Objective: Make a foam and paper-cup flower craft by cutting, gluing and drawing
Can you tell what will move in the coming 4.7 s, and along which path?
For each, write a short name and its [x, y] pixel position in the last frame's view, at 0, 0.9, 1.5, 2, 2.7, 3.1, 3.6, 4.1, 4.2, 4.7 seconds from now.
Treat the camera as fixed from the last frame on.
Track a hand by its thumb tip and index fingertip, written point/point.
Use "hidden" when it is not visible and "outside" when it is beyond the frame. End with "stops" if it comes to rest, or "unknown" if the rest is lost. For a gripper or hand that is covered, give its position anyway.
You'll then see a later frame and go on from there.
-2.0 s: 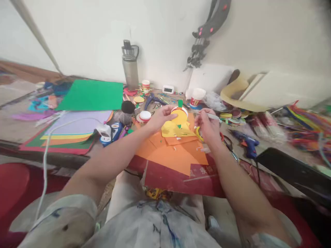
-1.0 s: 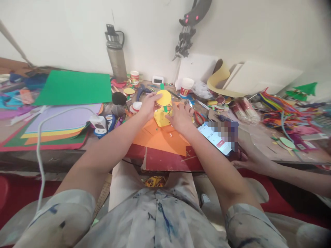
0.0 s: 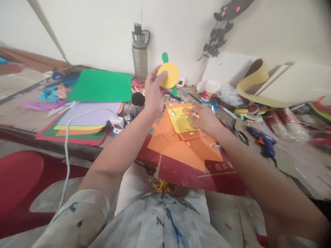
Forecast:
yellow foam disc craft with green stick: [169, 75] [165, 74] [181, 106] [176, 81] [156, 49] [162, 59] [160, 59] [176, 80] [173, 79] [179, 115]
scissors with yellow and red handles: hidden hidden [212, 109] [206, 118] [208, 122] stops
small orange strip: hidden hidden hidden hidden hidden hidden [154, 121] [157, 122] [164, 120] [200, 111]
left hand: [165, 69]/[163, 68] [164, 67]/[160, 66] [182, 104]/[179, 100] [172, 74]/[170, 73] [140, 47]/[136, 29] [153, 56]/[147, 46] [147, 59]/[143, 43] [174, 74]/[169, 71] [172, 73]/[166, 71] [180, 112]/[176, 110]

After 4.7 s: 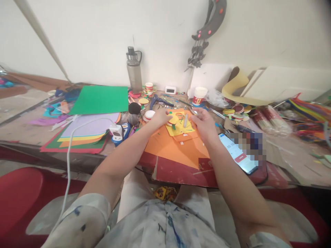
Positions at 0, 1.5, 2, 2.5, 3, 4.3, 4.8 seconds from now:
yellow foam disc craft with green stick: [173, 120] [176, 127] stops
small orange strip: [190, 114] [187, 119] [193, 117] [194, 118] [194, 119] [183, 110] [190, 113]
left hand: [173, 117]/[170, 115] [193, 120]/[191, 124] [193, 123]/[193, 125] [194, 124]/[192, 126] [198, 126]/[192, 128] [186, 103]/[184, 109] [192, 116]/[190, 115]
right hand: [189, 116]/[192, 110] [189, 113]/[191, 115] [193, 113]/[196, 117] [197, 110]/[198, 115] [201, 111]/[201, 115] [182, 121]/[182, 123] [190, 115]/[192, 115]

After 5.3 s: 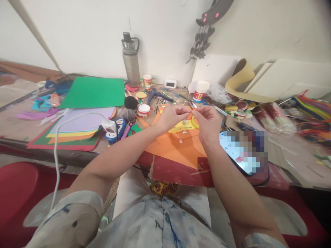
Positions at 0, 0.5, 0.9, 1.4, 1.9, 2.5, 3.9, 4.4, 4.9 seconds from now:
scissors with yellow and red handles: [195, 122] [195, 122] [195, 122] [195, 122] [195, 122] hidden [203, 102] [201, 133] [199, 132]
small orange strip: [191, 114] [190, 115] [192, 113] [190, 112] [191, 111] [190, 111] [178, 104] stops
left hand: [191, 116]/[191, 117] [196, 110]/[192, 117] [191, 118]/[188, 119] [192, 115]/[188, 113] [191, 108]/[188, 108] [190, 106]/[187, 107] [179, 102]/[178, 101] [177, 98]/[176, 99] [179, 100]/[179, 101]
right hand: [192, 111]/[198, 110] [193, 111]/[198, 108] [192, 114]/[195, 110] [194, 114]/[198, 113] [193, 114]/[201, 111] [191, 113]/[198, 113] [198, 108]/[201, 100] [196, 142]/[196, 136] [195, 141]/[191, 137]

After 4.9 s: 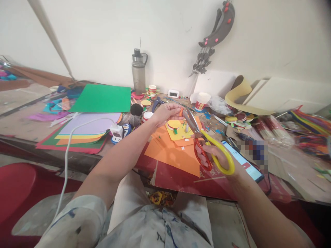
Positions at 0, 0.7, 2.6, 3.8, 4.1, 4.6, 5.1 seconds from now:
scissors with yellow and red handles: [203, 139] [203, 139] [211, 123] [214, 120] [208, 133] [204, 136] [204, 136]
small orange strip: [181, 112] [182, 112] [188, 114] [190, 116] [184, 104] stops
left hand: [183, 109]/[183, 110] [185, 111]/[184, 111] [188, 115]/[185, 115] [192, 120]/[187, 117] [184, 109]/[182, 107] stops
right hand: [198, 148]/[194, 144] [197, 147]/[193, 143] [197, 118]/[198, 118] [195, 124]/[202, 110] [200, 134]/[196, 130] [196, 138]/[190, 134] [196, 139]/[191, 135]

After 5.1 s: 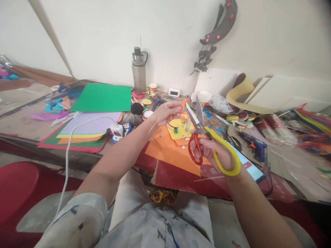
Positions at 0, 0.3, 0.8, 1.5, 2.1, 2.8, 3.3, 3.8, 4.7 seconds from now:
scissors with yellow and red handles: [205, 135] [205, 135] [204, 136] [205, 138] [196, 137] [212, 107] [210, 110] [203, 115] [191, 123]
small orange strip: [184, 104] [185, 106] [185, 108] [185, 110] [184, 106] [190, 111] [193, 116] [185, 106] [179, 104]
left hand: [186, 108]/[183, 106] [187, 111]/[185, 108] [185, 113]/[183, 111] [184, 115]/[183, 114] [185, 110]/[181, 109] [193, 116]/[187, 114] [197, 120]/[192, 121] [189, 106]/[183, 110] [183, 101]/[179, 106]
right hand: [197, 138]/[192, 134] [197, 136]/[191, 133] [194, 137]/[190, 136] [195, 139]/[187, 137] [196, 137]/[201, 133] [194, 109]/[207, 105] [193, 111]/[207, 107] unknown

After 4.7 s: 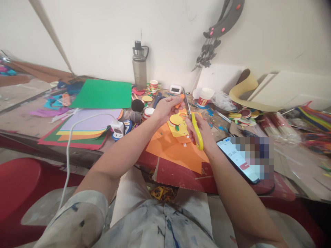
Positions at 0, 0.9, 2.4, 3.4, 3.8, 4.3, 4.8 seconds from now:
scissors with yellow and red handles: [193, 121] [193, 121] [201, 131] [198, 132] [199, 136] [203, 142] [203, 142]
small orange strip: [180, 101] [180, 101] [175, 107] [186, 112] [188, 112] [190, 113] [192, 112]
left hand: [185, 98]/[181, 102] [185, 97]/[179, 102] [174, 112]/[173, 110] [186, 113]/[184, 113] [187, 114]/[186, 113] [191, 118]/[190, 110] [197, 111]/[189, 115]
right hand: [181, 118]/[186, 122] [181, 118]/[186, 122] [187, 133]/[189, 133] [198, 131]/[205, 126] [199, 130]/[201, 128] [195, 114]/[195, 116] [196, 114]/[196, 117]

